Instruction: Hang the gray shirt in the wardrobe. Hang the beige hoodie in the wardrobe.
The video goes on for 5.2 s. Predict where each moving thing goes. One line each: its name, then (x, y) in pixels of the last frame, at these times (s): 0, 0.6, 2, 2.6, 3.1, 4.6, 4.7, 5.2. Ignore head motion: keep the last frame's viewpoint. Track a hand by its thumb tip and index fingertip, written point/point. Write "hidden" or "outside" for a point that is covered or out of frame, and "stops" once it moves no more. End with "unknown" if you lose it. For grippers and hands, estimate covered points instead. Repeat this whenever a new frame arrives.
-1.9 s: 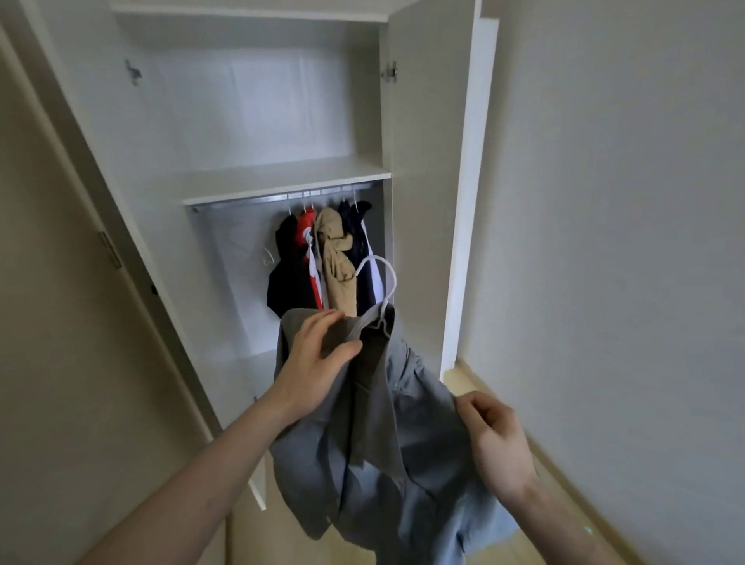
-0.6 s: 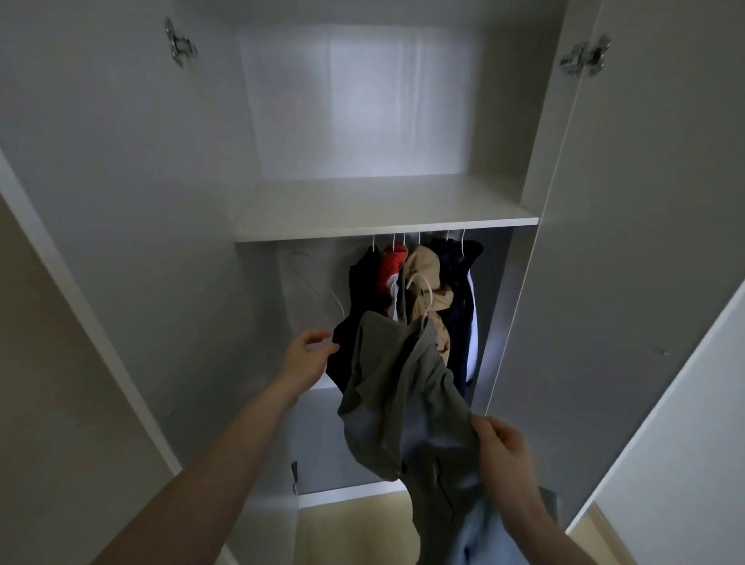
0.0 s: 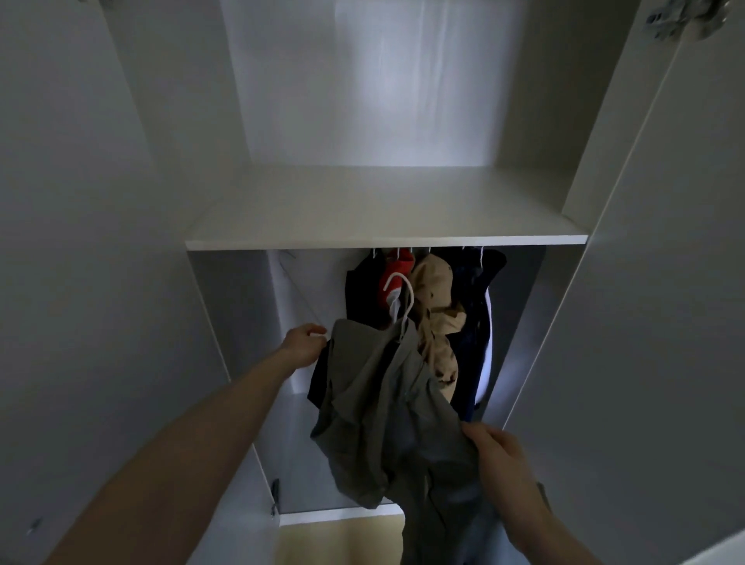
gray shirt on a hanger: (402, 425) (383, 400) (303, 379) (302, 360) (306, 349) (324, 361) stops
white wire hanger: (305, 305) (307, 306) (284, 307) (281, 309) (284, 317) (281, 462) (292, 493) outside
left hand: (322, 343)/(325, 333) (319, 319)/(321, 312) (281, 326)/(285, 312) (280, 328)/(284, 314) (283, 329)/(291, 313) (269, 472)/(284, 475) (271, 492)/(291, 498) outside
right hand: (463, 419)/(445, 438) (445, 390)/(439, 418) (331, 341)/(321, 348) (328, 303)/(318, 310) (332, 290)/(325, 299) (384, 465)/(379, 456) (394, 492)/(388, 485) outside

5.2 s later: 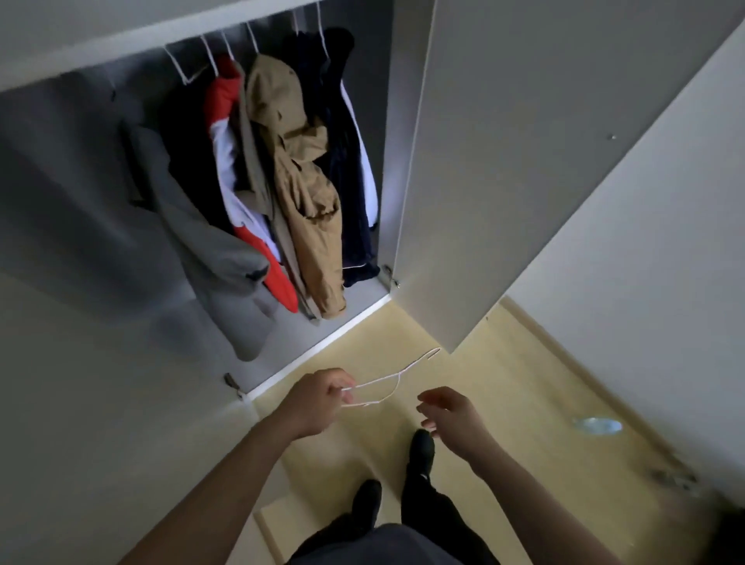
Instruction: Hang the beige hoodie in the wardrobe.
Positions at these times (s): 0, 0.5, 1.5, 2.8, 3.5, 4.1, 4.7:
white wire hanger: (378, 382) (525, 480) outside hidden outside outside hidden
left hand: (336, 389)/(354, 394) (455, 454)/(484, 469) outside outside outside outside unknown
right hand: (425, 412)/(420, 404) (532, 535)/(528, 524) outside unknown

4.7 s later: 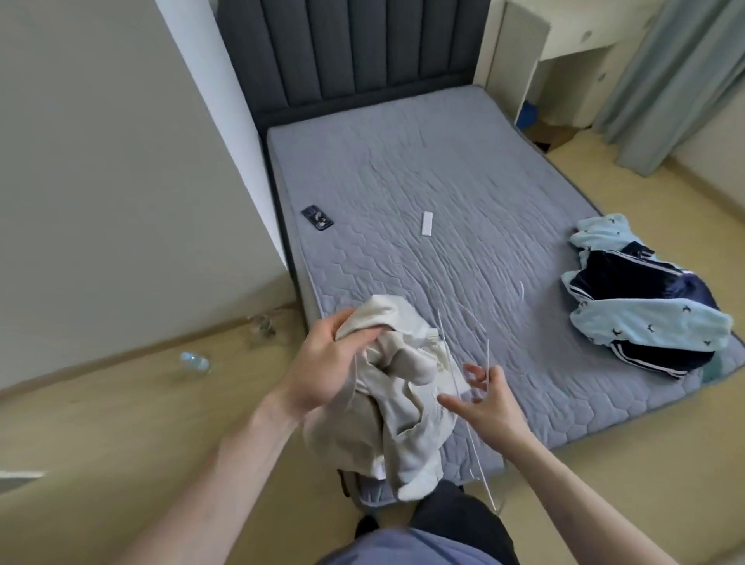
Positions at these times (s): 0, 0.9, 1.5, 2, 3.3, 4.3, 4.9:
beige hoodie with black letters: (384, 396) (385, 361) (428, 352) (493, 468) (363, 366) (364, 453) (329, 397)
white wire hanger: (475, 390) (605, 301) (591, 284) (598, 270) (504, 326) (449, 361) (446, 369)
left hand: (377, 328)/(392, 323) (276, 160)/(247, 185) (585, 70)/(555, 75) (411, 559)/(415, 508) (312, 237)/(318, 229) (342, 308)/(342, 326) (385, 258)/(317, 307)
right hand: (437, 398)/(466, 375) (539, 293)/(567, 303) (510, 331)/(519, 332) (547, 320)/(572, 322) (382, 404)/(450, 365) (378, 407)/(428, 384) (343, 405)/(387, 397)

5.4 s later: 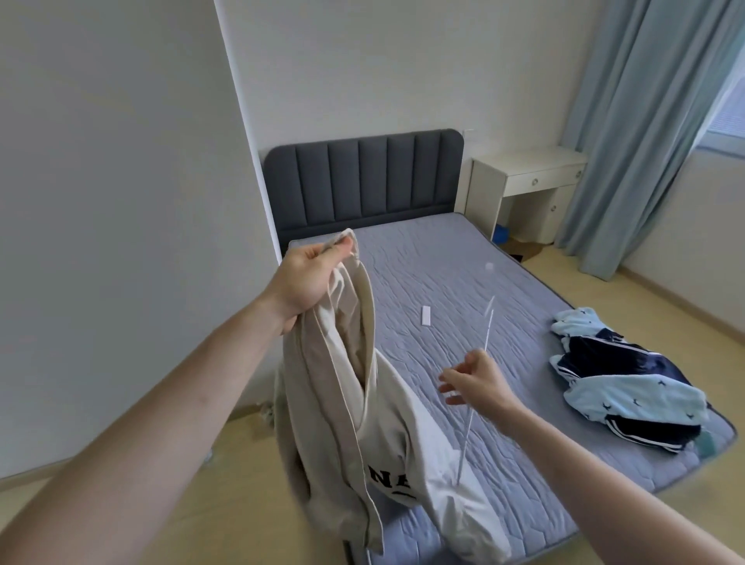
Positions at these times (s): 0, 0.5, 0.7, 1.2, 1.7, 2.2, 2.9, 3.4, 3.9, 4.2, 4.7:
beige hoodie with black letters: (361, 419) (358, 403) (392, 375) (401, 349) (328, 391) (304, 421) (322, 412) (310, 400) (330, 391) (335, 353) (333, 357)
white wire hanger: (478, 379) (448, 379) (515, 229) (474, 204) (466, 291) (437, 294) (388, 344) (418, 337) (393, 342) (405, 317) (413, 317)
left hand: (354, 235)/(340, 277) (337, 234)/(313, 275) (301, 247)/(285, 285) (310, 205)/(324, 230) (339, 228)/(324, 251) (286, 262)/(262, 281) (321, 228)/(293, 252) (287, 218)/(266, 245) (372, 247)/(344, 281) (338, 292)/(343, 295) (338, 241)/(333, 251)
right hand: (444, 374)/(458, 372) (451, 376)/(451, 368) (496, 264)/(496, 257) (508, 258)/(506, 246) (462, 316)/(472, 311) (460, 289)/(450, 308) (410, 340)/(402, 361) (442, 334)/(433, 355) (393, 320)/(416, 357) (396, 318)/(416, 357) (422, 309)/(396, 330)

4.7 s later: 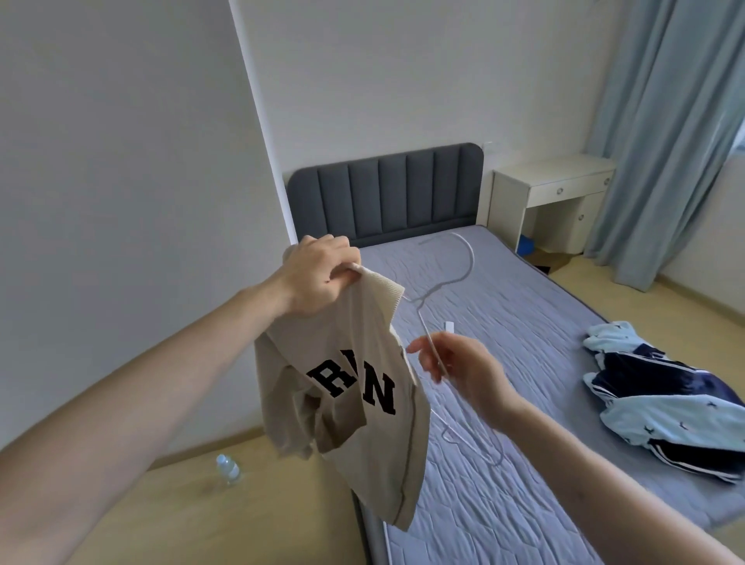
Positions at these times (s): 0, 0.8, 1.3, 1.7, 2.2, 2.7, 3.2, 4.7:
beige hoodie with black letters: (349, 384) (318, 404) (303, 381) (309, 380) (325, 404) (383, 376) (382, 358) (352, 363)
white wire hanger: (428, 344) (389, 321) (392, 306) (398, 301) (373, 299) (380, 293) (392, 224) (288, 249)
left hand: (353, 269)/(348, 279) (296, 254)/(289, 272) (298, 244)/(287, 265) (304, 243)/(291, 264) (275, 257)/(261, 279) (290, 285)/(280, 301) (313, 263)/(293, 278) (222, 303)/(205, 322)
right hand: (437, 336)/(411, 357) (390, 416)/(405, 427) (349, 423)/(355, 389) (370, 414)/(360, 403) (411, 401)/(404, 410) (492, 230)/(482, 222) (384, 319)/(391, 329) (323, 272)/(354, 270)

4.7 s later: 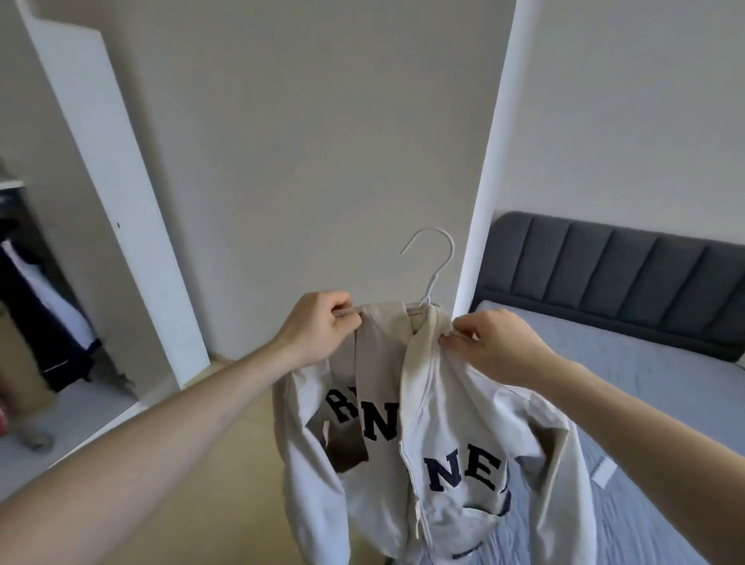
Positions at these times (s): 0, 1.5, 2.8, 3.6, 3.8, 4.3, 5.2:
beige hoodie with black letters: (425, 437) (34, 303) outside outside outside outside outside
white wire hanger: (426, 297) (21, 240) outside outside outside outside hidden
left hand: (352, 314)/(331, 323) outside outside outside outside outside outside
right hand: (447, 333)/(480, 349) (34, 263)/(52, 269) outside outside outside outside outside

